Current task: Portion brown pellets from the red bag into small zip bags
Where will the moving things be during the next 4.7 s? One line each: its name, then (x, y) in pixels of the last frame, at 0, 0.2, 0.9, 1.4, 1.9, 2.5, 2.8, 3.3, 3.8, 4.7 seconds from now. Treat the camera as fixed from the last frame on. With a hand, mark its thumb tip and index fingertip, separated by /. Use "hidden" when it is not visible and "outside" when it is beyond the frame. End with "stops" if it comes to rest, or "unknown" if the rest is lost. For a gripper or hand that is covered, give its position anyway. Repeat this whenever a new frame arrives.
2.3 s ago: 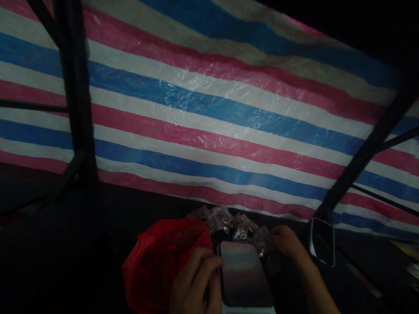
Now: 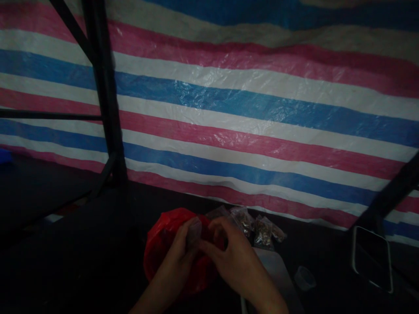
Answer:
small clear zip bag: (194, 234) (196, 230) (203, 226) (289, 235) (291, 237) (295, 240) stops
small clear zip bag: (263, 233) (263, 233) (263, 233) (263, 233) (265, 226) (220, 217) (216, 219) (204, 229) (194, 222) (193, 225)
left hand: (198, 235)/(198, 219) (200, 237)/(200, 218) (201, 241)/(195, 215) (169, 229)/(154, 216) (179, 235)/(161, 215) (221, 236)/(222, 238) (218, 234)/(218, 238) (207, 231)/(208, 244) (189, 216)/(201, 229) (198, 226)/(197, 211)
right hand: (201, 245)/(202, 236) (199, 242)/(195, 221) (218, 218)/(213, 216) (300, 234)/(303, 230) (268, 222)/(269, 217) (219, 218)/(225, 230) (218, 224)/(221, 230) (209, 234)/(203, 241) (210, 227)/(203, 229) (229, 253)/(217, 260)

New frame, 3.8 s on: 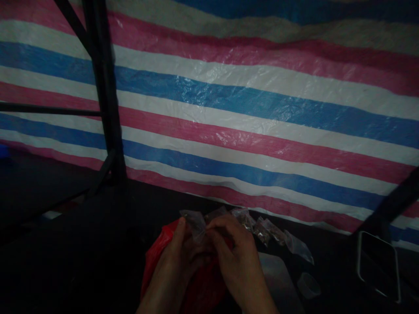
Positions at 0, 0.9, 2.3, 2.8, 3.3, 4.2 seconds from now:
small clear zip bag: (194, 225) (194, 228) (194, 234) (194, 234) (197, 230) (293, 242)
left hand: (189, 218)/(202, 232) (199, 229)/(197, 212) (193, 253)/(191, 207) (198, 242)/(192, 207) (203, 242)/(192, 206) (190, 231)/(191, 214)
right hand: (211, 230)/(204, 233) (231, 258)/(218, 266) (220, 262)/(199, 235) (200, 245)/(190, 229) (203, 235)/(198, 223) (299, 229)/(303, 226)

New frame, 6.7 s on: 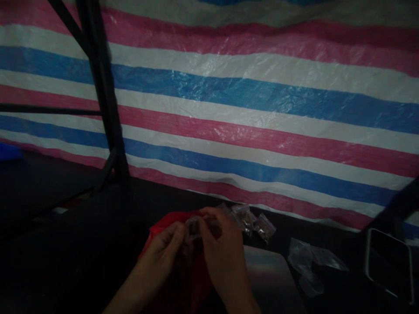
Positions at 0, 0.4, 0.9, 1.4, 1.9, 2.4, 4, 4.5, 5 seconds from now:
small clear zip bag: (193, 229) (179, 224) (195, 224) (192, 230) (191, 228) (190, 228) (284, 239) stops
small clear zip bag: (264, 228) (264, 228) (264, 228) (264, 228) (264, 228) (264, 228) (215, 249) (187, 237) (184, 232)
left hand: (188, 220)/(189, 242) (186, 219)/(183, 213) (199, 230)/(199, 211) (201, 243)/(197, 212) (200, 240)/(194, 213) (196, 237)/(192, 212) (199, 231)/(196, 247) (191, 232)/(186, 246) (186, 231)/(182, 245)
right hand: (203, 222)/(196, 212) (201, 259)/(193, 244) (199, 235)/(201, 215) (203, 225)/(197, 217) (204, 223)/(198, 222) (204, 224)/(198, 223) (229, 233)/(222, 239) (217, 220)/(210, 214) (185, 235)/(178, 242)

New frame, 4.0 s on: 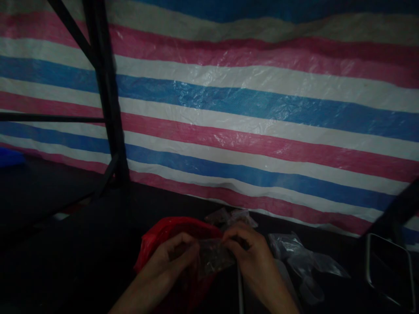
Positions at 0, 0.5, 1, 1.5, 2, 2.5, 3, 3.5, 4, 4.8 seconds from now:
small clear zip bag: (214, 256) (187, 244) (183, 238) (194, 223) (174, 234) (186, 239) (182, 237) (188, 234) (271, 217) (268, 227)
left hand: (198, 238)/(195, 254) (191, 239)/(185, 253) (186, 237)/(182, 252) (180, 221)/(186, 246) (186, 223)/(181, 221) (196, 243)/(194, 222) (196, 243)/(194, 220) (193, 247)/(192, 221) (192, 246)/(187, 218) (195, 235)/(192, 222)
right hand: (228, 239)/(222, 246) (217, 226)/(210, 221) (185, 241)/(178, 249) (203, 227)/(197, 233) (199, 252)/(190, 245) (189, 246)/(181, 231) (192, 241)/(181, 236) (200, 233)/(190, 232) (284, 221)/(284, 221) (253, 224)/(247, 217)

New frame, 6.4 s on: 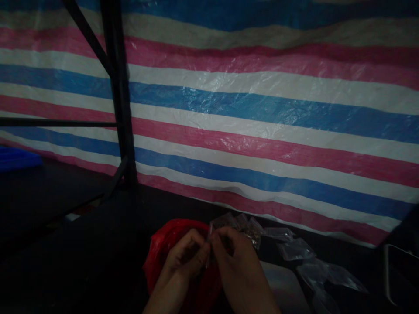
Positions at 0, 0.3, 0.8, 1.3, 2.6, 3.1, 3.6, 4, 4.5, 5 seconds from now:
small clear zip bag: (211, 239) (203, 238) (186, 231) (190, 229) (295, 247) (287, 251) (275, 257) stops
small clear zip bag: (241, 239) (241, 239) (241, 239) (241, 239) (241, 239) (247, 244) (231, 235) (204, 239) (198, 237) (206, 236)
left hand: (211, 242)/(203, 258) (198, 226)/(195, 246) (195, 223)/(191, 221) (195, 231)/(195, 213) (200, 240)/(200, 218) (199, 237)/(202, 223) (209, 233)/(209, 249) (206, 235)/(203, 253) (201, 236)/(198, 253) (209, 237)/(205, 254)
right hand: (211, 231)/(203, 242) (216, 230)/(209, 238) (207, 259)/(200, 257) (215, 243)/(206, 229) (293, 238)/(307, 231) (249, 243)/(246, 250) (225, 236)/(223, 240) (211, 242)/(206, 247) (201, 242)/(194, 247) (211, 239)/(206, 242)

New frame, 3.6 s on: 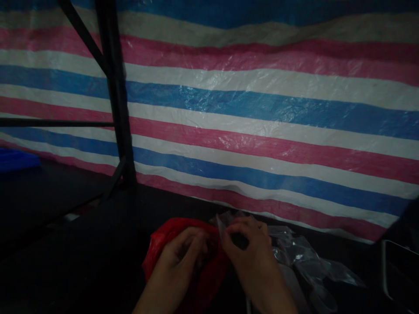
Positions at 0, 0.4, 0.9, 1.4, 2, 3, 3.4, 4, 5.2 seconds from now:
small clear zip bag: (224, 230) (200, 235) (195, 233) (200, 233) (181, 230) (195, 233) (195, 231) (244, 220) (276, 233)
small clear zip bag: (250, 230) (250, 230) (250, 230) (250, 230) (250, 230) (250, 230) (250, 230) hidden (198, 248)
left hand: (206, 231)/(207, 246) (203, 232)/(200, 251) (199, 234)/(196, 251) (207, 235)/(202, 251) (191, 222)/(190, 222) (199, 243)/(198, 217) (195, 239)/(197, 218) (197, 243)/(196, 214) (186, 218)/(191, 244)
right hand: (223, 234)/(221, 238) (209, 239)/(204, 244) (199, 240)/(192, 245) (209, 237)/(205, 240) (206, 236)/(196, 239) (198, 237)/(201, 212) (200, 235)/(203, 210) (260, 220)/(257, 218) (216, 257)/(206, 257)

